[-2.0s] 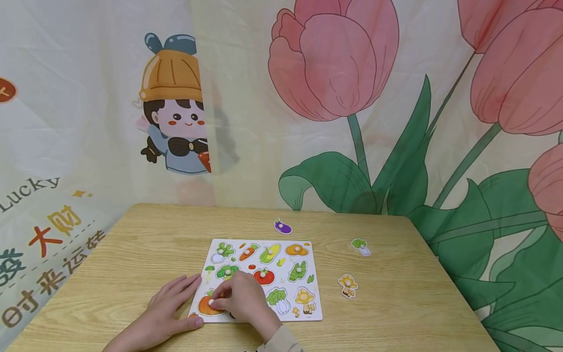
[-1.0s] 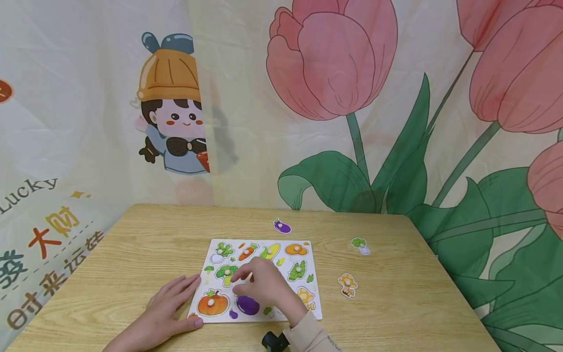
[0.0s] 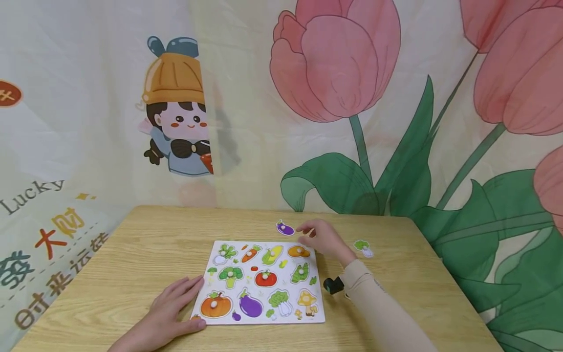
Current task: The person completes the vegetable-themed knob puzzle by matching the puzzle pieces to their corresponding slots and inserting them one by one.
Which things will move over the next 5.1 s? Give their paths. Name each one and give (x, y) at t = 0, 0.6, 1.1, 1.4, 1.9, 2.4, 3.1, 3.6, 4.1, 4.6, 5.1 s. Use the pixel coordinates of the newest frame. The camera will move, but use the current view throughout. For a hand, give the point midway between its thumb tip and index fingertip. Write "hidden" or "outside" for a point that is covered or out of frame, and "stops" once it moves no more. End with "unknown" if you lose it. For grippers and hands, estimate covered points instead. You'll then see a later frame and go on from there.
purple eggplant puzzle piece: (285, 229) (284, 228) (283, 228) (284, 232) (284, 232) (276, 256) (263, 290) (251, 303) stops
right hand: (283, 233) (271, 227) (269, 228) (271, 231) (267, 230) (259, 253) (248, 287) (237, 298) (233, 300) stops

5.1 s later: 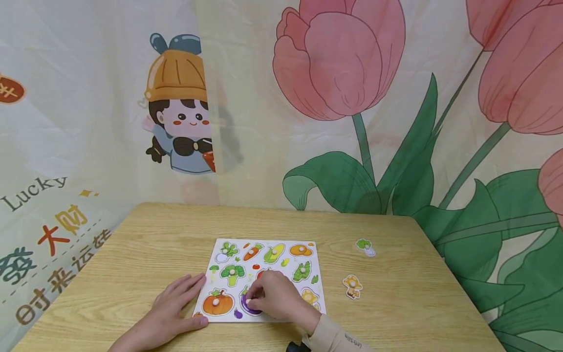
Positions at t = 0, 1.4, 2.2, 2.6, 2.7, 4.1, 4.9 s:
green and white cabbage puzzle piece: (365, 247) hidden (366, 248) (365, 248) (365, 247) (346, 250) (314, 272)
right hand: (234, 299) (324, 243) (348, 239) (351, 245) (351, 245) (332, 249) (302, 270)

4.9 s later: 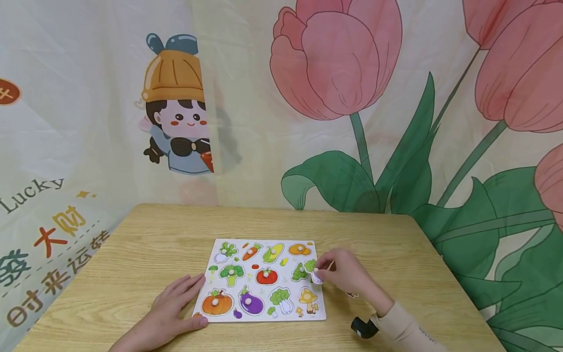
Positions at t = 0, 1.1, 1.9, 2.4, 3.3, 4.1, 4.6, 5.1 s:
green and white cabbage puzzle piece: (313, 271) (283, 298) stops
orange mushroom puzzle piece: (351, 285) (351, 285) (351, 285) (351, 285) hidden (351, 285) (350, 286) (340, 289)
right hand: (301, 269) (270, 295) (268, 299) (269, 299) (316, 277) (335, 281) (334, 282) (324, 284)

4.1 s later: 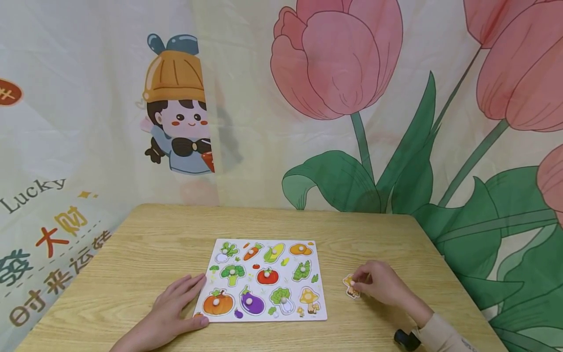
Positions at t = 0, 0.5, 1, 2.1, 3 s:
orange mushroom puzzle piece: (352, 286) (351, 286) (341, 289) (311, 300) (309, 301)
right hand: (336, 282) (335, 282) (325, 284) (297, 294) (294, 295)

